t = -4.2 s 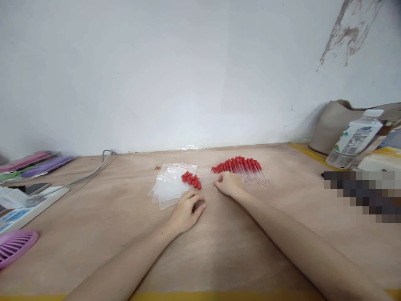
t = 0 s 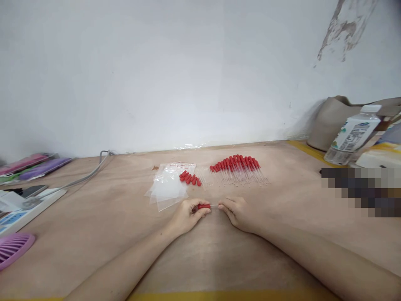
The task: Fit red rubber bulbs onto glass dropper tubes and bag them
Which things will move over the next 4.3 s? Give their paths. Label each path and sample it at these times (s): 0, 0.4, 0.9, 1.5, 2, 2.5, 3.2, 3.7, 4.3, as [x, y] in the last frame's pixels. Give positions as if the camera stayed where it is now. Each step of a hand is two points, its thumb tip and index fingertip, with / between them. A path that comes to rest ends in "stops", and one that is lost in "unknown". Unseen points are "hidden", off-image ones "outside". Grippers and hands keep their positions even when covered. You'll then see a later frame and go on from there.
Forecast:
clear glass dropper tube: [217, 206] [219, 205] [218, 206] [218, 208] [231, 183] [218, 174] hidden hidden hidden
red rubber bulb: [204, 207] [205, 207] [204, 207] [204, 209] [224, 174] [214, 168] hidden hidden hidden
clear glass dropper tube: hidden hidden hidden hidden hidden hidden [212, 178] [224, 194] [223, 194]
left hand: [209, 209]/[211, 207] [208, 209]/[209, 208] [208, 210]/[209, 210] [209, 212]/[210, 210] [203, 205]/[207, 198] [204, 204]/[209, 200] [204, 205]/[210, 201] [205, 205]/[209, 199] [201, 182]/[197, 184]
right hand: [221, 207]/[220, 210] [224, 206]/[222, 209] [226, 207]/[226, 212] [222, 207]/[221, 213] [233, 185]/[234, 190] [218, 171]/[222, 175] [215, 177]/[216, 179] [228, 198]/[233, 199] [226, 197]/[231, 198]

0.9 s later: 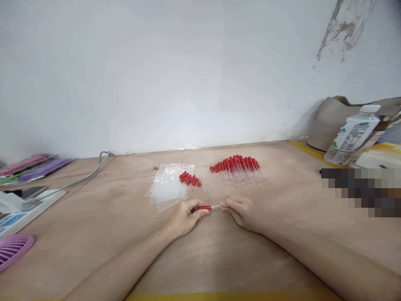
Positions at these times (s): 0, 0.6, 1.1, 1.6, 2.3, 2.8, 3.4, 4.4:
clear glass dropper tube: [219, 207] [218, 209] [231, 183] [218, 174] hidden hidden hidden hidden
red rubber bulb: [204, 207] [205, 209] [224, 174] [214, 168] hidden hidden hidden hidden
clear glass dropper tube: hidden hidden hidden hidden [212, 178] [224, 194] [223, 195] [226, 197]
red rubber bulb: hidden hidden hidden hidden hidden hidden [195, 179] [202, 202]
left hand: [208, 210]/[209, 211] [210, 212]/[210, 211] [203, 205]/[207, 198] [205, 205]/[209, 201] [205, 205]/[210, 201] [205, 205]/[210, 200] [202, 182]/[197, 184] [204, 202]/[207, 202]
right hand: [226, 208]/[226, 213] [222, 208]/[222, 214] [233, 186]/[234, 190] [218, 171]/[222, 176] [215, 178]/[216, 180] [228, 199]/[233, 199] [226, 197]/[231, 199] [230, 197]/[231, 199]

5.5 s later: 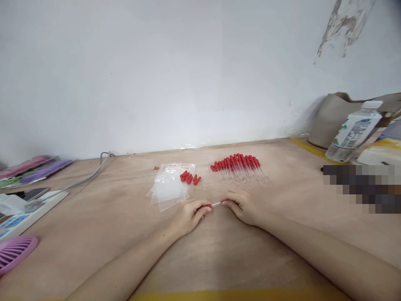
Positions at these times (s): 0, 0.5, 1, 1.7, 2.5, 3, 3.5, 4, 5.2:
clear glass dropper tube: [219, 203] [219, 203] [219, 203] [218, 206] [227, 175] [220, 172] hidden hidden hidden
red rubber bulb: [206, 205] [207, 204] [204, 204] [204, 206] [221, 166] [217, 164] hidden hidden hidden
clear glass dropper tube: hidden hidden hidden hidden hidden hidden [205, 182] [218, 197] [218, 199]
red rubber bulb: hidden hidden hidden hidden hidden [198, 180] [198, 180] [200, 192] [204, 199]
left hand: [208, 208]/[211, 208] [210, 208]/[212, 204] [208, 207]/[210, 204] [209, 209]/[210, 206] [205, 204]/[206, 205] [204, 201]/[204, 198] [201, 196]/[201, 186] [199, 196]/[200, 193] [208, 201]/[209, 202]
right hand: [225, 200]/[221, 205] [226, 204]/[223, 206] [227, 205]/[226, 207] [220, 205]/[220, 211] [226, 176]/[228, 183] [217, 170]/[223, 174] [202, 185]/[206, 188] [227, 201]/[233, 201] [224, 201]/[220, 202]

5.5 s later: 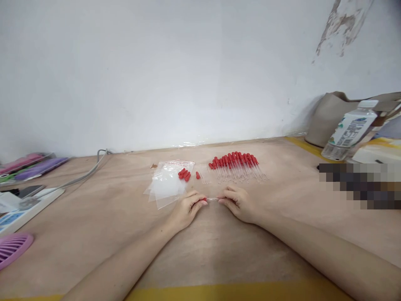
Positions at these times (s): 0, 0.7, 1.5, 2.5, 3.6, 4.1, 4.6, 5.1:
clear glass dropper tube: [216, 199] [216, 198] [215, 203] [224, 180] hidden hidden hidden hidden
red rubber bulb: [204, 200] [201, 199] [202, 204] [216, 171] [211, 166] hidden hidden hidden
clear glass dropper tube: hidden hidden hidden hidden hidden [206, 177] [221, 194] [220, 197]
red rubber bulb: hidden hidden hidden hidden hidden [190, 175] [200, 197] [200, 197]
left hand: [206, 201]/[209, 201] [207, 203]/[208, 196] [209, 207]/[211, 206] [199, 197]/[200, 188] [202, 195]/[203, 183] [195, 174]/[196, 171] [196, 199]/[201, 196] [202, 198]/[203, 198]
right hand: [221, 200]/[218, 202] [222, 199]/[221, 204] [219, 203]/[218, 207] [225, 181]/[226, 189] [209, 174]/[212, 175] [207, 176]/[210, 176] [227, 196]/[231, 199] [226, 197]/[228, 199]

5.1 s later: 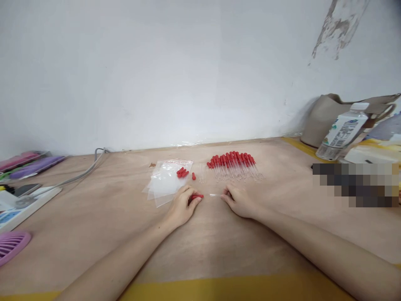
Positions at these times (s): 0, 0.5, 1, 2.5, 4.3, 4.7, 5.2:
clear glass dropper tube: hidden hidden hidden hidden [203, 174] [216, 175] [218, 188]
red rubber bulb: [194, 176] [194, 176] [194, 176] [194, 176] [194, 176] [192, 174] [204, 197]
left hand: [200, 196]/[201, 197] [203, 199]/[206, 196] [205, 203]/[208, 204] [206, 204]/[209, 202] [197, 190]/[199, 187] [193, 175]/[194, 174] [203, 199]/[208, 198]
right hand: [223, 196]/[226, 198] [222, 196]/[216, 198] [219, 199]/[212, 203] [217, 202]/[215, 204] [205, 173]/[208, 174] [220, 176]/[222, 179] [226, 192]/[219, 189]

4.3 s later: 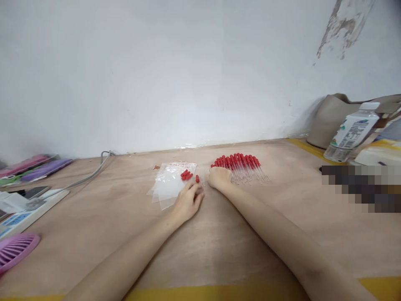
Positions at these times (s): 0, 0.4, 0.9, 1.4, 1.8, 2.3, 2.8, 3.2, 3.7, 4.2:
clear glass dropper tube: [207, 176] [221, 177] [224, 190] [220, 197] [218, 200] [221, 203] [220, 199] [220, 202] stops
red rubber bulb: [197, 179] [196, 176] [209, 200] [205, 197] [205, 198] [209, 204] [206, 200] [206, 203] stops
left hand: [202, 193]/[204, 190] [198, 177]/[198, 176] [208, 202]/[213, 201] [207, 199]/[209, 198] [208, 199]/[210, 200] [212, 206]/[215, 207] [209, 202]/[212, 201] [211, 205]/[213, 203] stops
right hand: [210, 175]/[212, 176] [225, 179]/[227, 181] [231, 194]/[224, 192] [226, 200]/[222, 200] [224, 205]/[220, 205] [226, 202]/[222, 205] [226, 200]/[225, 203] [224, 201]/[222, 205] [222, 201]/[224, 209] [221, 202]/[226, 211]

